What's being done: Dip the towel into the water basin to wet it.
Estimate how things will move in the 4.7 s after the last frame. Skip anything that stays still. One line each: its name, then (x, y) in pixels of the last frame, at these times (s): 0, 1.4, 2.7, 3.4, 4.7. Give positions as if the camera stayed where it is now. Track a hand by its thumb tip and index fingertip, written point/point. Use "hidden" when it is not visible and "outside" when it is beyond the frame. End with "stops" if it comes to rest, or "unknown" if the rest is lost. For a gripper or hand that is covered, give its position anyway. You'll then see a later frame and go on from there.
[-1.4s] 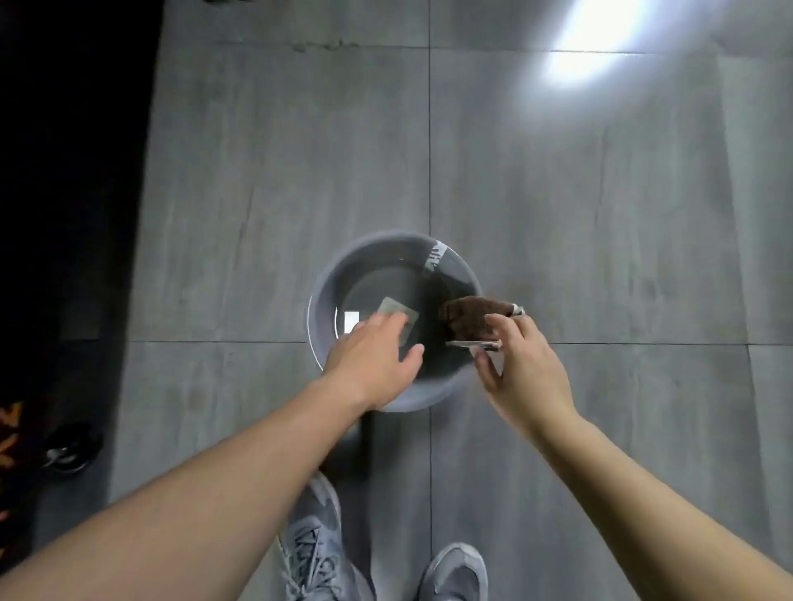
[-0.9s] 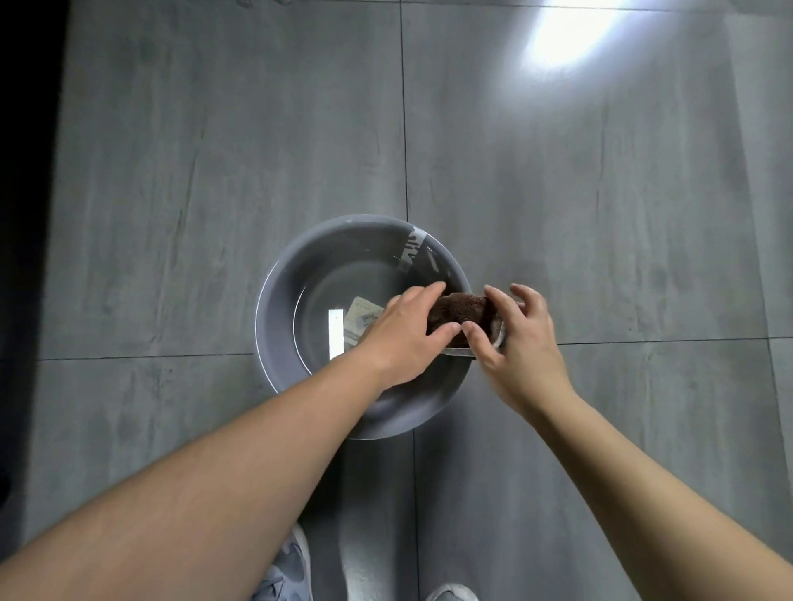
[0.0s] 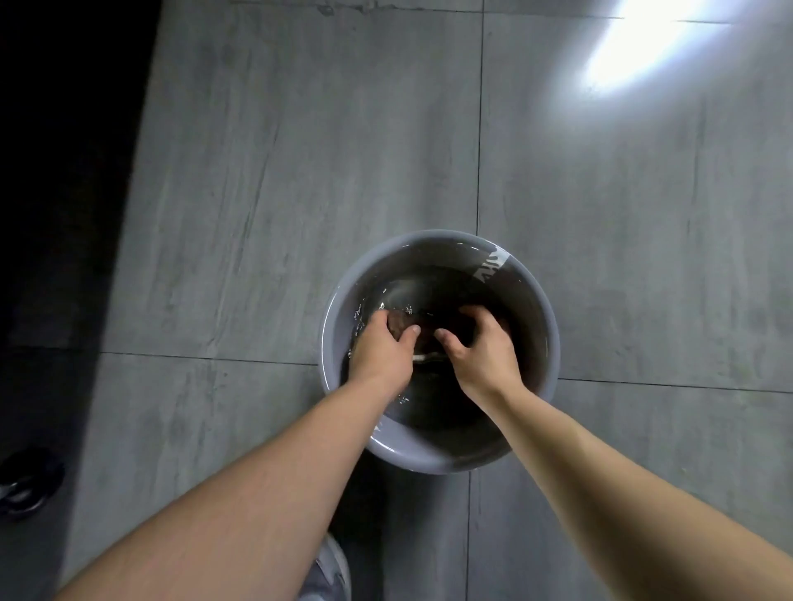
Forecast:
brown towel with white trim: (429, 337) (427, 341) (426, 375) hidden (406, 371)
left hand: (414, 322)/(401, 322) (411, 298)/(419, 327) (402, 302)/(412, 326) (403, 319)/(423, 343) (382, 366)/(366, 350)
right hand: (440, 328)/(459, 307) (430, 314)/(424, 328) (417, 315)/(417, 325) (418, 330)/(416, 355) (425, 370)/(445, 346)

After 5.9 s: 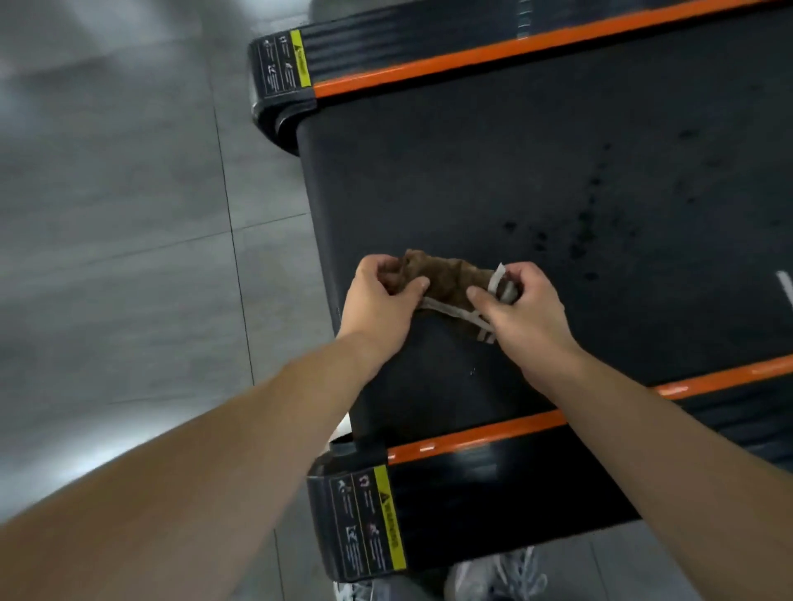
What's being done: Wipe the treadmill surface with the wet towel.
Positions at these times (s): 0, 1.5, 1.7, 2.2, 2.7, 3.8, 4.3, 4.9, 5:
brown towel with white trim: (451, 288) (355, 143) (343, 134) (340, 129) (334, 161) (329, 124) (317, 124) (371, 178) (372, 155)
left hand: (425, 275)/(402, 260) (354, 204)/(322, 165) (356, 204)/(322, 172) (359, 213)/(325, 181) (359, 224)/(325, 185) (364, 238)/(326, 212) (364, 238)/(325, 209) (377, 227)/(339, 198) (383, 225)/(349, 191)
right hand: (473, 283)/(490, 270) (368, 162)/(342, 137) (345, 152)/(334, 125) (342, 144)/(336, 134) (341, 173)/(330, 164) (336, 133)/(327, 123) (327, 134)/(318, 124) (374, 185)/(369, 186) (380, 157)/(372, 155)

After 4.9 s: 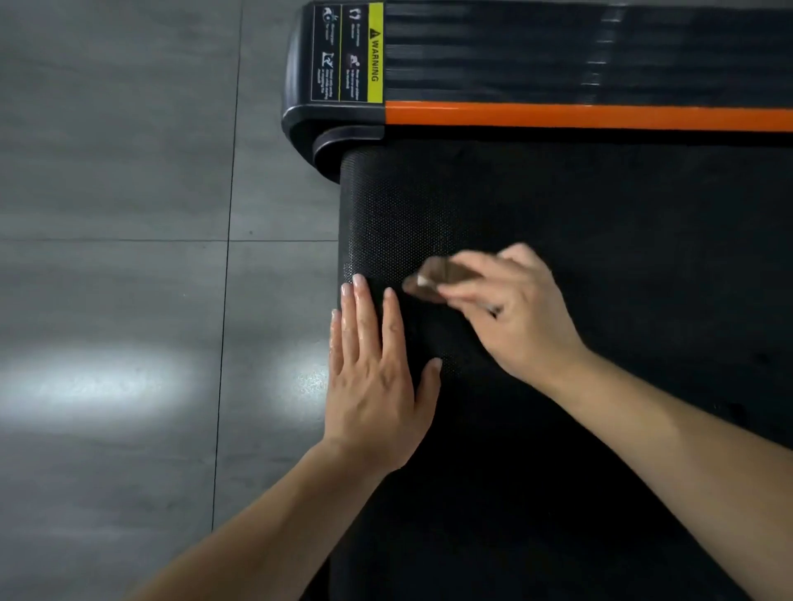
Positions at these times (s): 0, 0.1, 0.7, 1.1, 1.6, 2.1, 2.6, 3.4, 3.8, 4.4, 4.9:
brown towel with white trim: (440, 279) (450, 242) (507, 178) (560, 156) (588, 176) (580, 244) (508, 331) (375, 279) (339, 353) (328, 309) (352, 375)
left hand: (432, 356)/(384, 291) (441, 355)/(401, 285) (479, 352)/(443, 282) (482, 351)/(446, 281) (488, 355)/(456, 283) (474, 369)/(448, 303) (445, 418)/(411, 354) (408, 479)/(357, 420) (397, 508)/(340, 447) (400, 520)/(331, 444) (396, 533)/(329, 446)
right hand: (444, 296)/(434, 288) (461, 250)/(450, 241) (509, 206)/(506, 185) (556, 176)/(555, 156) (585, 202)/(584, 183) (578, 268)/(574, 249) (514, 355)/(505, 339) (381, 294)/(372, 280) (349, 361)/(340, 357) (335, 325)/(327, 311) (367, 391)/(348, 370)

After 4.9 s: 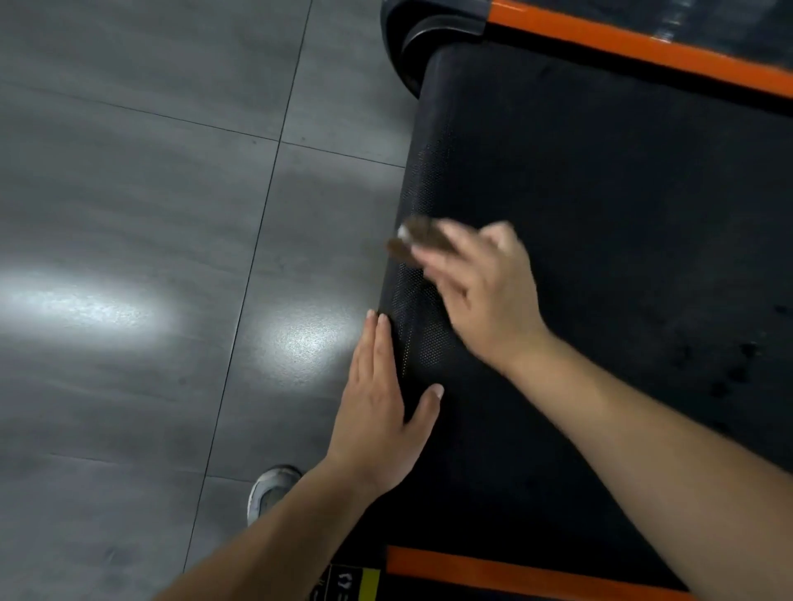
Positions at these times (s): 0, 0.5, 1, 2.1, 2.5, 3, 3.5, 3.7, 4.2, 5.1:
brown towel with white trim: (419, 240) (418, 313) (402, 397) (413, 396) (433, 437) (383, 476) (402, 482) (458, 509) (507, 454) (566, 280)
left hand: (437, 386)/(380, 310) (417, 411)/(378, 331) (412, 444)/(389, 372) (407, 469)/(402, 411) (405, 467)/(400, 407) (357, 412)/(395, 422) (396, 411)/(390, 404) (408, 419)/(394, 389) (445, 410)/(417, 340) (509, 371)/(477, 291)
right hand: (431, 258)/(415, 236) (438, 338)/(413, 311) (423, 412)/(393, 396) (431, 413)/(410, 381) (456, 455)/(430, 428) (408, 474)/(373, 465) (414, 477)/(383, 479) (475, 515)/(449, 514) (518, 477)/(506, 455) (574, 304)/(565, 276)

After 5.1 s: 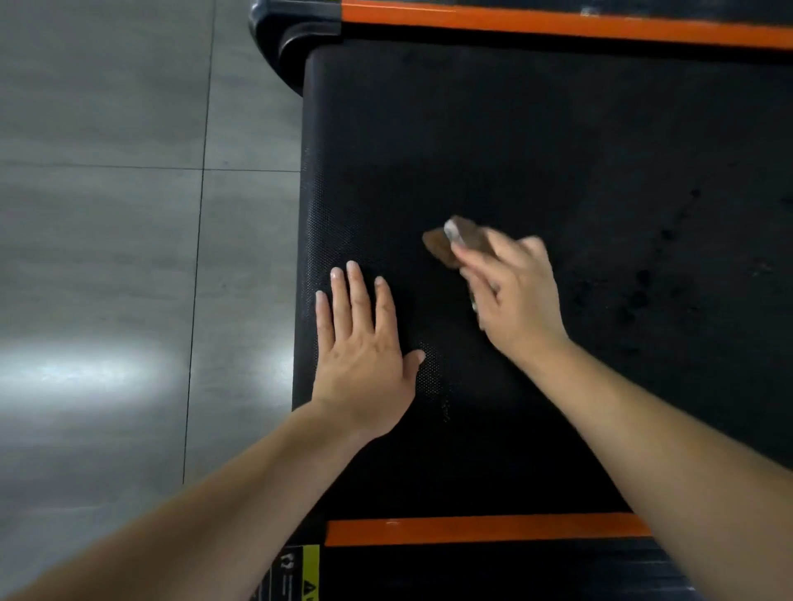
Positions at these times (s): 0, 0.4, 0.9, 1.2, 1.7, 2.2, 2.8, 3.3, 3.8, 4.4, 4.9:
brown towel with white trim: (457, 242) (478, 170) (499, 87) (479, 50) (446, 53) (481, 57) (584, 53) (562, 83) (565, 146) (539, 288) (536, 327)
left hand: (419, 336)/(374, 267) (445, 304)/(410, 242) (487, 209)/(449, 149) (488, 211)/(449, 156) (486, 212)/(448, 157) (487, 212)/(448, 159) (508, 214)/(468, 162) (507, 215)/(465, 161) (514, 270)/(463, 214) (507, 335)/(469, 273) (501, 358)/(465, 288)
right hand: (469, 262)/(456, 239) (494, 184)/(477, 162) (512, 103)/(498, 82) (484, 74)/(474, 54) (462, 75)/(452, 67) (488, 81)/(479, 68) (586, 72)/(577, 56) (568, 103)/(560, 84) (577, 164)/(562, 152) (555, 297)/(534, 294) (557, 333)/(532, 329)

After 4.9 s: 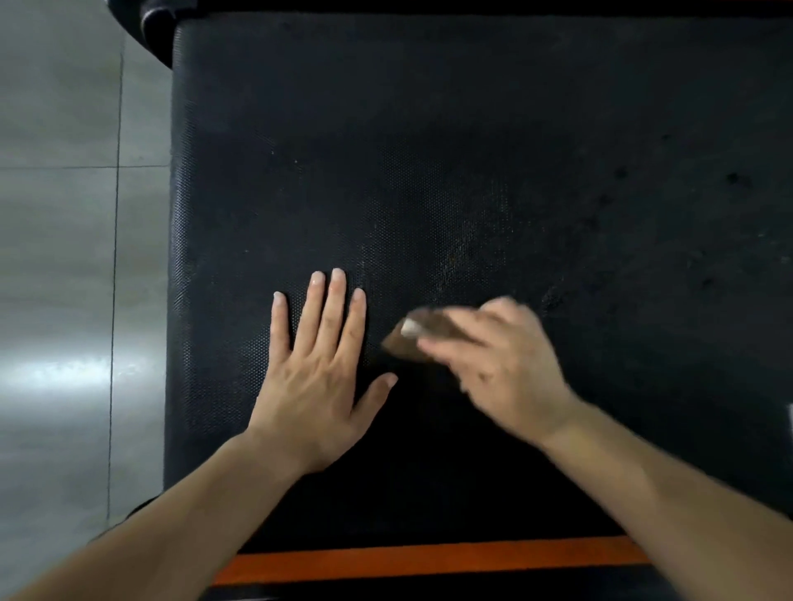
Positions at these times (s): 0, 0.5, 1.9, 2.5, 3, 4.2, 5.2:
brown towel with white trim: (421, 335) (425, 344) (532, 365) (561, 284) (559, 255) (590, 85) (579, 35)
left hand: (388, 369)/(350, 291) (366, 430)/(338, 348) (380, 440)/(337, 358) (435, 395)/(409, 321) (487, 338)/(464, 268) (503, 210)/(462, 142) (502, 210)/(461, 144)
right hand: (442, 341)/(420, 336) (451, 352)/(430, 342) (547, 383)/(531, 365) (574, 308)/(555, 286) (575, 274)/(555, 258) (590, 112)/(587, 86) (568, 87)/(584, 36)

